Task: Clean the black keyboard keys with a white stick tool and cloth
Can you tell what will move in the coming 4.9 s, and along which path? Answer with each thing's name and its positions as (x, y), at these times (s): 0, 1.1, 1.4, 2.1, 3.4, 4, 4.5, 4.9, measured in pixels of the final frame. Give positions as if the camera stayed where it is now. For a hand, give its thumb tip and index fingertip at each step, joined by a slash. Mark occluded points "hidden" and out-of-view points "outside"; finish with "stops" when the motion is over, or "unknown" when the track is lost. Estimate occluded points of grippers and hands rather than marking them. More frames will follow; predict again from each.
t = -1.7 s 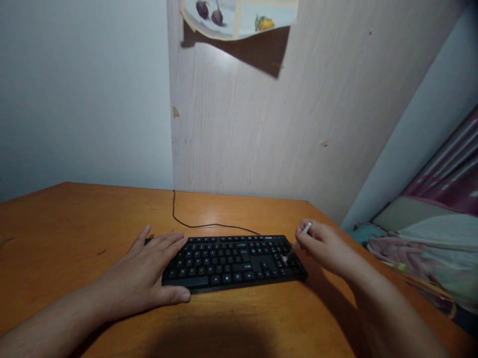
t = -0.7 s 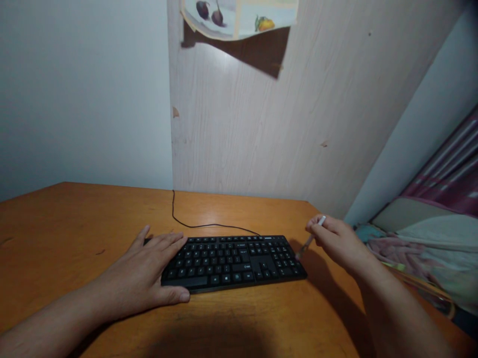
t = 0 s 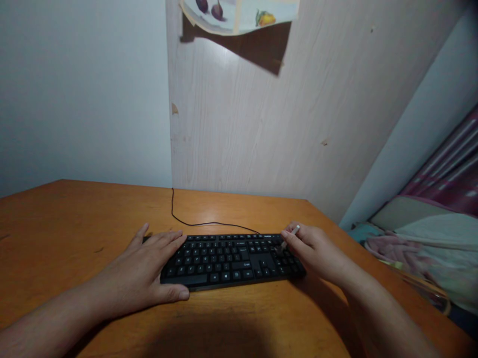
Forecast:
small white cleaning brush: (288, 240) (299, 249) (305, 231) (309, 258) (289, 228) (292, 226) (289, 226) (286, 227)
left hand: (181, 291)/(188, 238) (180, 290)/(188, 237) (180, 289)/(187, 237) (180, 290)/(188, 238) (180, 290)/(189, 237) (182, 292)/(189, 238) (185, 296)/(190, 239) (183, 266)/(183, 229)
right hand: (283, 233)/(286, 248) (291, 236)/(300, 255) (302, 217)/(304, 233) (298, 235)/(308, 253) (292, 217)/(291, 229) (292, 218)/(290, 227) (286, 221)/(286, 228) (287, 221)/(285, 229)

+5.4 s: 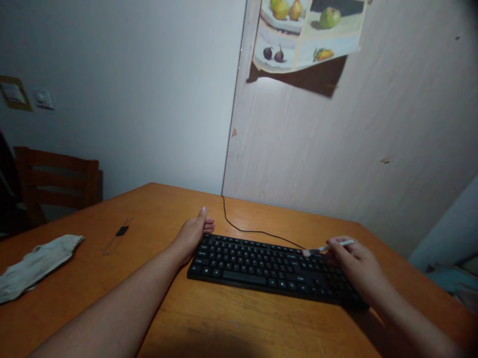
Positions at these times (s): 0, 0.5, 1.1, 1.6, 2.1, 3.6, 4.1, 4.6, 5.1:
small white cleaning brush: (329, 248) (306, 237) (289, 232) (276, 229) (268, 234) (249, 239) (245, 240) (235, 244) (230, 233)
right hand: (329, 238)/(329, 248) (306, 228)/(306, 237) (286, 222)/(288, 232) (273, 221)/(276, 229) (262, 224)/(268, 238) (246, 224)/(251, 240) (241, 221)/(245, 237) (230, 232)/(236, 251) (225, 229)/(227, 240)

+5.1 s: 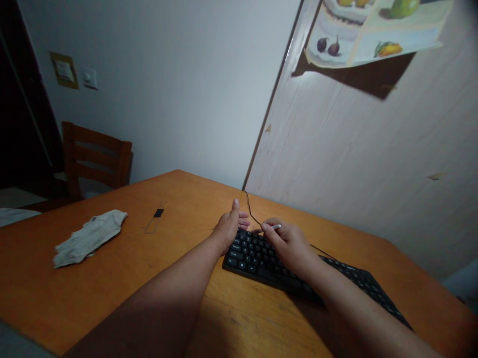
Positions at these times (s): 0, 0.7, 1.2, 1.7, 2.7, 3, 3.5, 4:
small white cleaning brush: (267, 230) (263, 227) (266, 235) (258, 221) (240, 247) (243, 247) (257, 248) (300, 259)
left hand: (235, 200)/(250, 218) (236, 200)/(250, 218) (233, 200)/(249, 216) (229, 198)/(247, 214) (220, 196)/(243, 210) (223, 197)/(244, 211) (228, 198)/(247, 213) (232, 199)/(247, 215)
right hand: (263, 225)/(261, 236) (260, 222)/(260, 235) (263, 220)/(265, 238) (255, 217)/(255, 226) (238, 233)/(241, 250) (241, 237)/(244, 253) (255, 241)/(260, 256) (295, 252)/(303, 270)

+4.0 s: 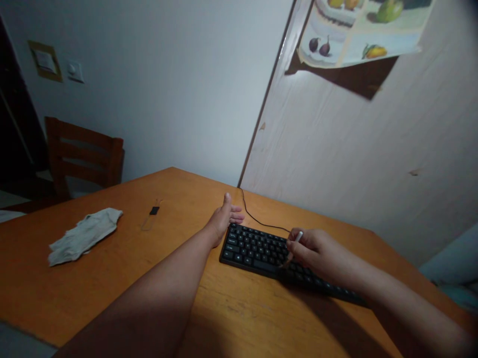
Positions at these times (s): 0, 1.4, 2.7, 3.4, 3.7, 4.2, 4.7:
small white cleaning brush: (293, 250) (382, 270) (353, 265) (346, 237) (352, 254) (374, 276) (348, 238)
right hand: (288, 243)/(295, 259) (377, 254)/(380, 271) (354, 256)/(351, 267) (348, 230)/(342, 238) (347, 244)/(350, 262) (364, 253)/(372, 273) (347, 230)/(342, 242)

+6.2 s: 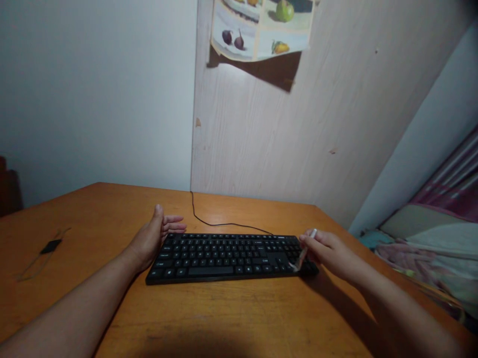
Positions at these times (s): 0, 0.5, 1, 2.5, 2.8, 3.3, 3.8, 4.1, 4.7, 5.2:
small white cleaning brush: (305, 250) (293, 228) (305, 231) (310, 232) (312, 236) (302, 240) (305, 239) (310, 241) (309, 245) (317, 232)
right hand: (300, 236)/(305, 251) (294, 219)/(292, 230) (309, 222)/(305, 231) (314, 225)/(313, 233) (314, 227)/(314, 235) (307, 230)/(306, 239) (310, 228)/(311, 238) (314, 229)/(313, 238) (313, 233)/(312, 240) (318, 223)/(315, 233)

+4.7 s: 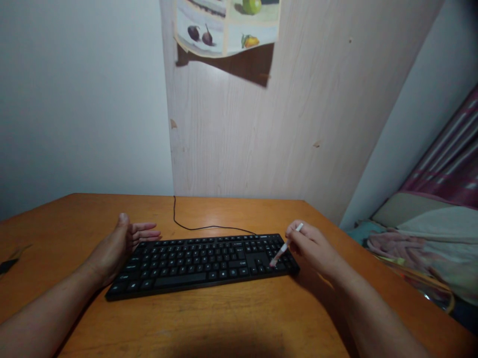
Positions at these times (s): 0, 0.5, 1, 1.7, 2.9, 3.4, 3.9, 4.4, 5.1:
small white cleaning brush: (287, 245) (296, 229) (304, 255) (309, 251) (277, 234) (278, 236) (275, 235) (272, 235) (284, 249)
right hand: (291, 231)/(290, 239) (296, 220)/(295, 231) (293, 230)/(303, 247) (299, 227)/(305, 242) (278, 231)/(275, 241) (279, 232)/(279, 242) (277, 231)/(274, 241) (274, 233)/(269, 239) (281, 230)/(282, 245)

